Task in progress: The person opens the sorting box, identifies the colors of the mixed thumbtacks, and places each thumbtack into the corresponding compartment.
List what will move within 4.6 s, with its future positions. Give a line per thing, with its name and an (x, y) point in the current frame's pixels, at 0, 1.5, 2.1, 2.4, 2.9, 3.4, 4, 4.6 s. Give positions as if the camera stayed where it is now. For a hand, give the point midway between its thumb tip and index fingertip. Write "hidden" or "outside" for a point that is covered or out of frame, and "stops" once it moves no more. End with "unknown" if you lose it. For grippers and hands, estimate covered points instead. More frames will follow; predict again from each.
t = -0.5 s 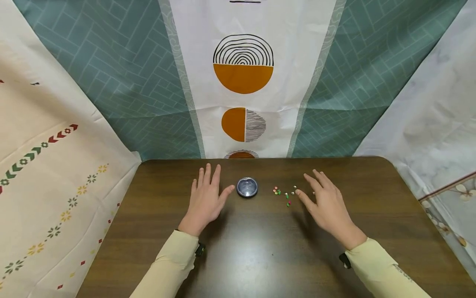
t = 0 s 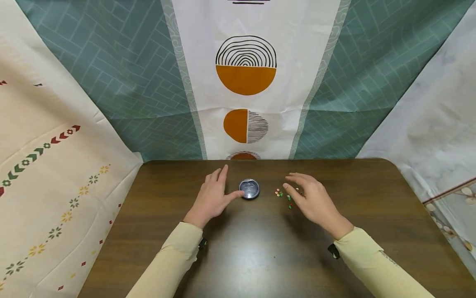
left hand: (233, 179) (246, 193) stops
right hand: (283, 183) (252, 190) (248, 192) (249, 194) stops

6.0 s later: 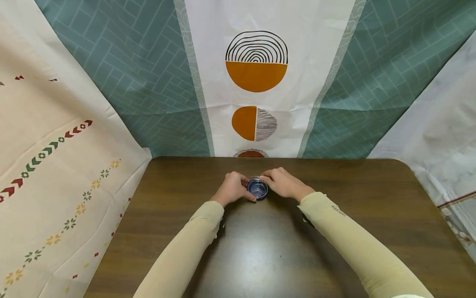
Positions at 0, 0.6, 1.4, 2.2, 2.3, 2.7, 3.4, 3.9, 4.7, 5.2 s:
pink thumbtack: hidden hidden (286, 189) (286, 189) (286, 189) (285, 189) (285, 189) (285, 188) (274, 172) (264, 176)
right hand: (258, 179) (258, 176) (260, 172) (288, 187) (286, 189) (283, 191) (284, 191) (283, 190) (273, 173) (263, 178)

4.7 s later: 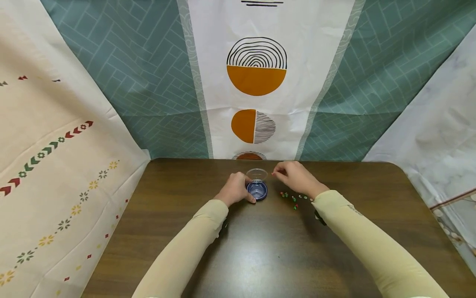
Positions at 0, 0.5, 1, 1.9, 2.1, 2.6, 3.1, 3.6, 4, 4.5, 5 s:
pink thumbtack: (272, 174) (262, 178) (259, 186) stops
pink thumbtack: (282, 193) (282, 193) (282, 193) (282, 193) (282, 193) (282, 193) (283, 193) (282, 192) (277, 186) (270, 181) (261, 183)
right hand: (272, 175) (262, 180) (259, 186) (275, 179) (285, 182) (282, 193) (281, 194) (280, 193) (276, 186) (268, 182) (259, 184)

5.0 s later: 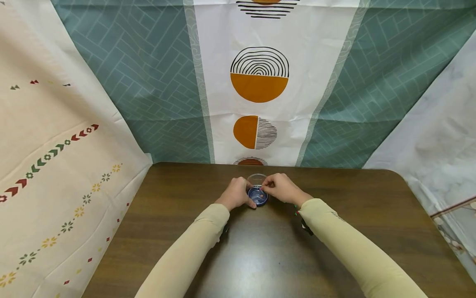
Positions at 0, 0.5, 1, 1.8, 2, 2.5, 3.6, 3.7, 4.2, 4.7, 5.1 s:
right hand: (260, 189) (259, 191) (259, 192) (277, 185) (286, 196) (297, 212) stops

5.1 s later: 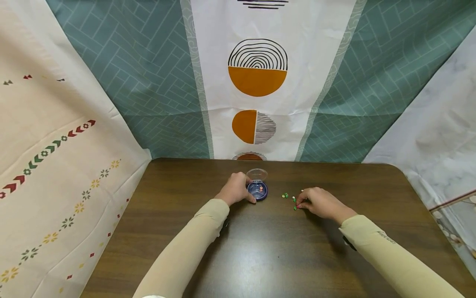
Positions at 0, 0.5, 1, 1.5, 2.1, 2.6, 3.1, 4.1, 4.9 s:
pink-red thumbtack: (297, 206) (297, 198) (290, 184) (279, 181) (263, 185) stops
right hand: (297, 209) (296, 200) (289, 186) (277, 183) (261, 187) (259, 185) (260, 185) (307, 196) (307, 197)

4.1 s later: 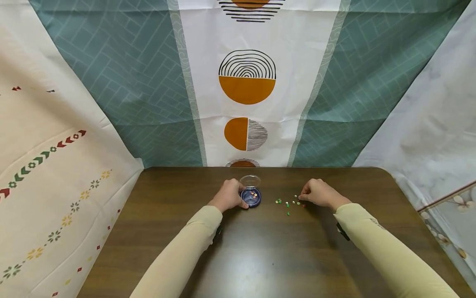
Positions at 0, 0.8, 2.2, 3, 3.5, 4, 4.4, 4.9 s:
pink thumbtack: (300, 199) (300, 199) (267, 184) (255, 192) stops
right hand: (299, 200) (300, 201) (265, 186) (253, 192) (252, 193) (252, 192) (260, 189) (287, 187)

